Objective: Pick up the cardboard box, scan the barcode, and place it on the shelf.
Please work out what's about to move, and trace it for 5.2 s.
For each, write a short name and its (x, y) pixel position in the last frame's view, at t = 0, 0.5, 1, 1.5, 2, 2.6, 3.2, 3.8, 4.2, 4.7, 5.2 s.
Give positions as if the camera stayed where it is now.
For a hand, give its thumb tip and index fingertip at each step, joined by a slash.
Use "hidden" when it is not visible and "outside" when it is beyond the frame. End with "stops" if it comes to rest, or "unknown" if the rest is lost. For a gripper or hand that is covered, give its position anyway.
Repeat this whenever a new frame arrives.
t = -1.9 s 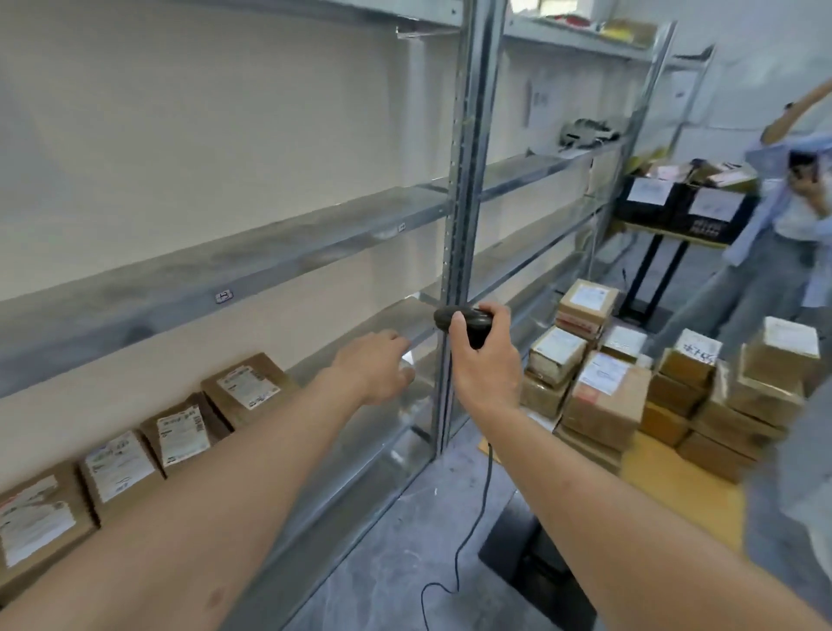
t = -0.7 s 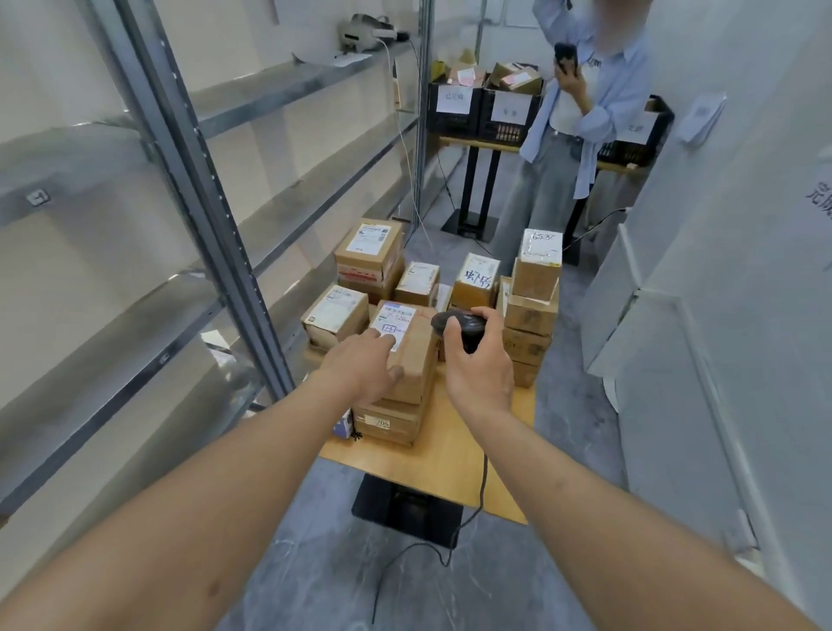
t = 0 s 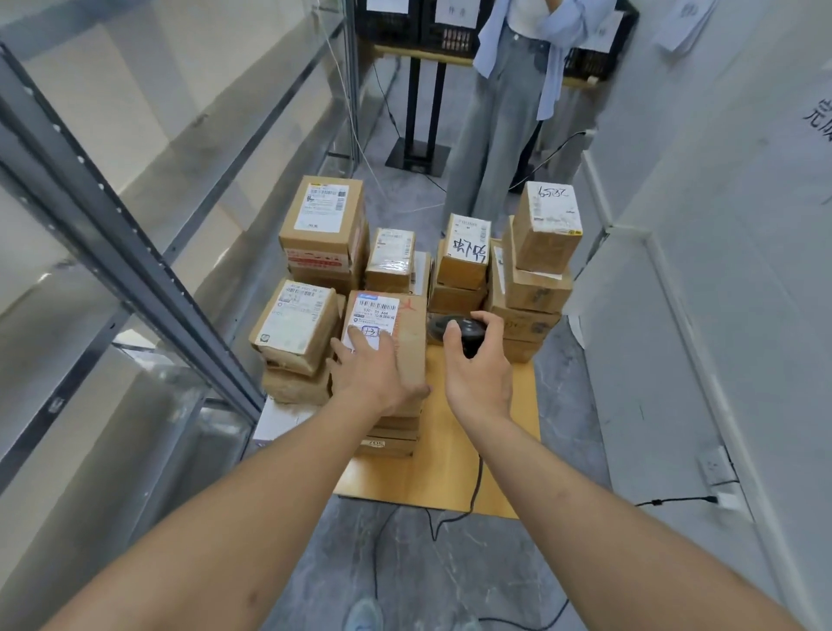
black corded barcode scanner: (462, 330) (476, 344) (462, 367) (443, 375) (451, 379) (470, 498) outside outside outside outside outside
cardboard box with red markings and white label: (385, 343) (390, 367) (385, 386) (388, 384) (405, 393) (376, 475) outside outside outside outside outside
left hand: (434, 388)/(382, 336) (449, 414)/(382, 354) (378, 409)/(349, 394) (369, 414)/(339, 393) (390, 439)/(359, 383) (396, 599)/(328, 549) outside outside outside outside outside
right hand: (459, 323)/(473, 315) (473, 336)/(484, 330) (463, 360)/(472, 348) (440, 366)/(453, 356) (456, 371)/(468, 365) (483, 490)/(484, 466) outside outside outside outside outside

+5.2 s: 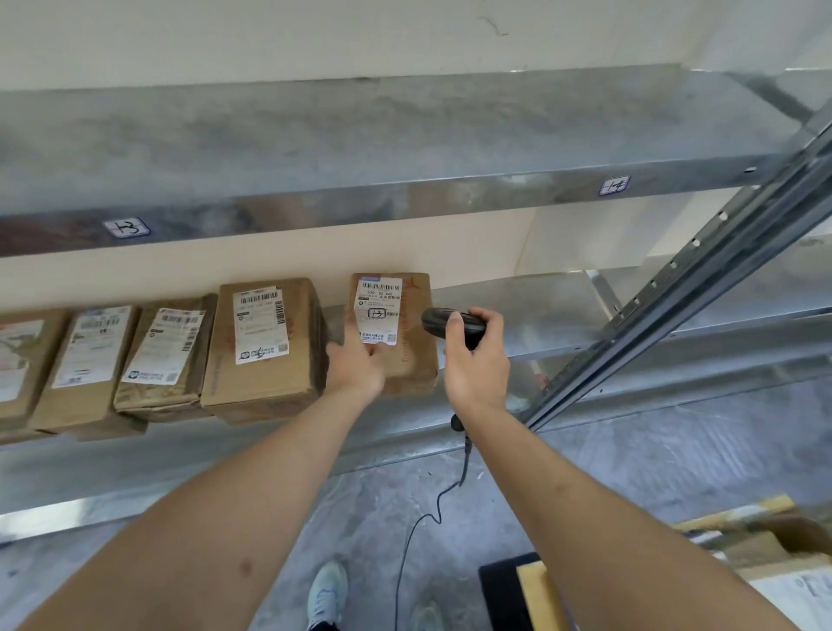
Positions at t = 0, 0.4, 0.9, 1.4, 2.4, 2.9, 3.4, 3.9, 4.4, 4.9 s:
black corded barcode scanner: (455, 325) (470, 325) (454, 319) (441, 323) (554, 603) outside outside outside outside outside
cardboard box with red markings and white label: (391, 329) (388, 327) (356, 320) (366, 323) stops
left hand: (380, 339)/(348, 305) (442, 356)/(428, 314) (410, 347)/(394, 304) (388, 341)/(376, 326) (463, 529)/(464, 477) outside outside outside outside outside
right hand: (457, 315)/(466, 315) (474, 314)/(483, 313) (458, 309)/(467, 309) (444, 314)/(454, 313) (573, 612)/(599, 601) outside outside outside outside outside

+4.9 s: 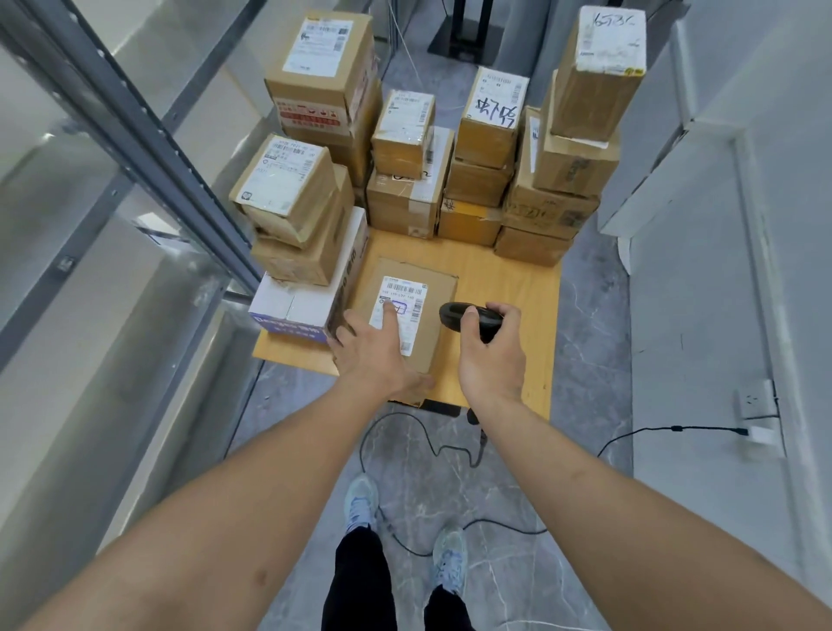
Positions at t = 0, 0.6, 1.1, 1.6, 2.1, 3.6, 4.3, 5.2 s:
black corded barcode scanner: (471, 319) (463, 332) (446, 338) (446, 337) (435, 348) outside outside outside
flat cardboard box with white label and side sticker: (402, 325) (403, 342) (404, 344) (406, 346) (381, 339) outside outside outside
left hand: (437, 382)/(382, 301) (390, 362)/(356, 346) (384, 374)/(352, 342) (388, 387)/(352, 336) (364, 411)/(299, 346) outside outside outside
right hand: (475, 310)/(486, 307) (466, 323)/(476, 319) (450, 329)/(462, 324) (449, 329)/(462, 323) (441, 335)/(453, 322) outside outside outside

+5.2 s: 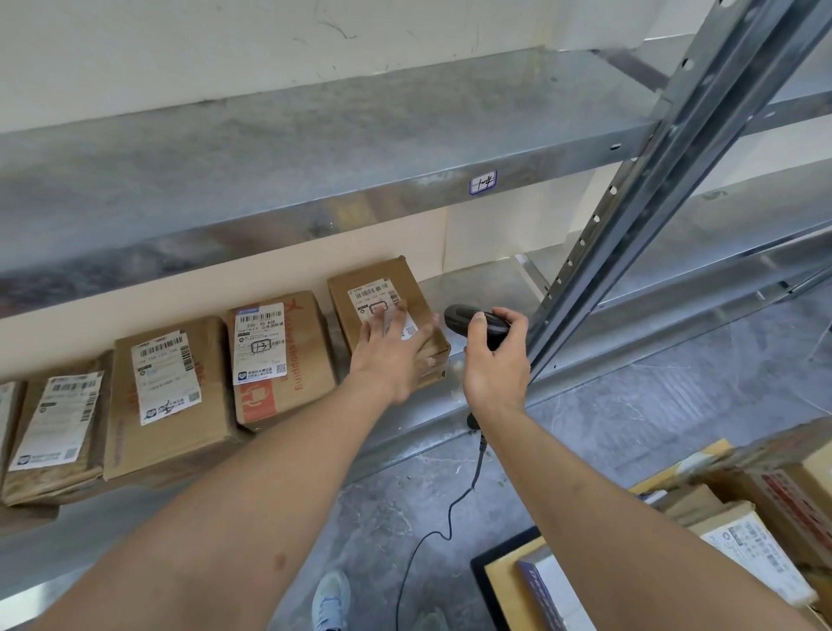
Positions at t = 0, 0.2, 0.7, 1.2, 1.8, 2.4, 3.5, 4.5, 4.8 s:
black corded barcode scanner: (477, 324) (466, 321) (462, 325) (469, 335) (538, 549) outside outside outside outside
flat cardboard box with white label and side sticker: (386, 319) (374, 319) stops
small cardboard box with large white label: (751, 557) (751, 557) (751, 557) (751, 557) (751, 557) (751, 557) (734, 576) outside outside
left hand: (430, 353)/(432, 312) (415, 352)/(418, 311) (410, 353)/(407, 312) (421, 361)/(409, 325) (455, 481)/(460, 426) outside outside/(743, 540) (802, 592)/outside (795, 583)/outside
right hand: (483, 315)/(492, 312) (473, 314)/(483, 310) (469, 318)/(478, 315) (478, 328)/(487, 325) (549, 551)/(579, 544) outside outside outside outside

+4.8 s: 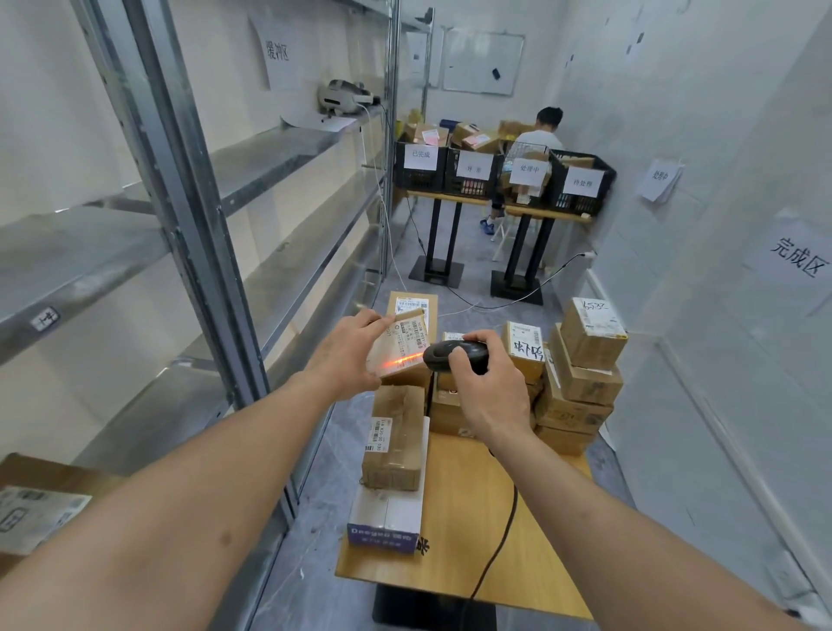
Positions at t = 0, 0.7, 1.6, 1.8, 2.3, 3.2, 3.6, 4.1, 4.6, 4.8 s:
black corded barcode scanner: (458, 356) (450, 349) (212, 615) outside hidden hidden hidden hidden hidden hidden
small cardboard box with large white label: (400, 343) (383, 341) outside outside hidden hidden hidden hidden hidden hidden
left hand: (385, 378)/(389, 306) (395, 375)/(362, 320) outside outside unknown
right hand: (459, 350)/(464, 341) (454, 341)/(457, 333) (202, 610)/(208, 564) outside unknown

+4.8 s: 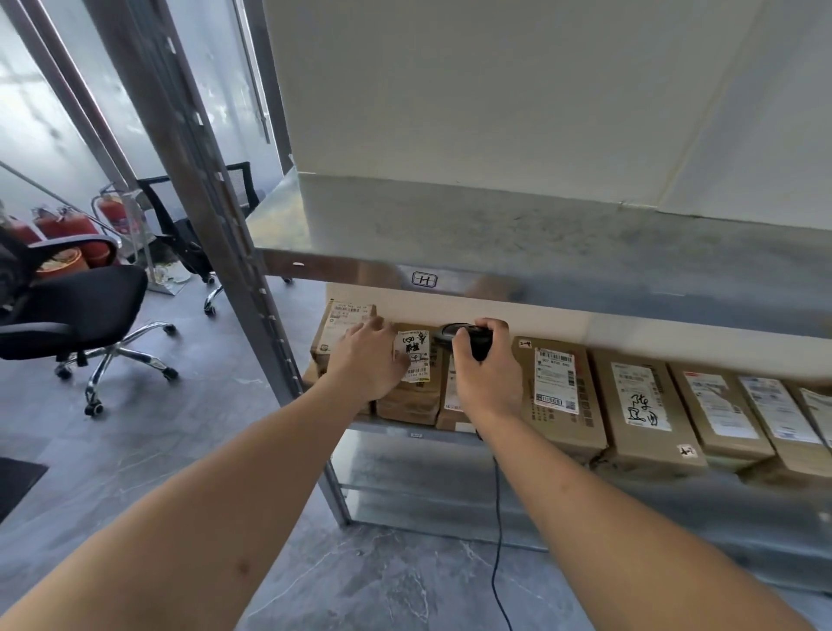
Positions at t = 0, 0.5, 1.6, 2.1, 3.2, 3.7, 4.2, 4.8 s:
black corded barcode scanner: (464, 338) (592, 375) outside hidden outside outside outside outside
left hand: (408, 354)/(395, 332) (520, 381)/(504, 350) outside outside outside outside outside outside
right hand: (466, 330)/(478, 323) (595, 366)/(610, 362) unknown

